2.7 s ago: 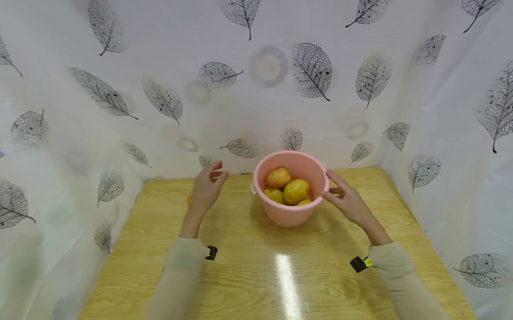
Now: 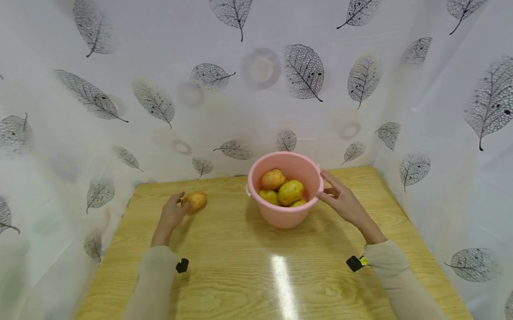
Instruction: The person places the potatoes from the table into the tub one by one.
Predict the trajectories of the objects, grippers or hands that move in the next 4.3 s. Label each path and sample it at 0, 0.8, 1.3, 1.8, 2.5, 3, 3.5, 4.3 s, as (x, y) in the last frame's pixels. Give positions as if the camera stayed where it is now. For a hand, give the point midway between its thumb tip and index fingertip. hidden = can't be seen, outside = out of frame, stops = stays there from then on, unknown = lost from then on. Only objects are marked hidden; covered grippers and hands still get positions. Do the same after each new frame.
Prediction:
yellow-brown potato: (195, 201) (194, 200) (194, 200) (195, 199) (193, 191) (192, 186) (190, 181) (183, 169)
left hand: (186, 198) (190, 201) (190, 201) (192, 198) (189, 192) (189, 186) (186, 180) (178, 168)

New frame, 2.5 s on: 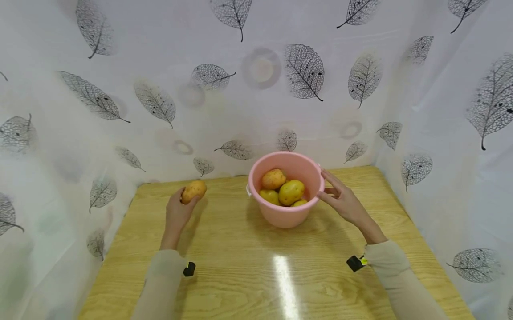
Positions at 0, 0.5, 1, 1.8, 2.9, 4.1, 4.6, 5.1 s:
yellow-brown potato: (193, 191) (192, 186) (190, 181) (183, 169) (193, 167) (242, 165) (265, 166) (286, 170)
left hand: (190, 192) (190, 186) (187, 179) (179, 168) (191, 166) (242, 164) (265, 165) (290, 168)

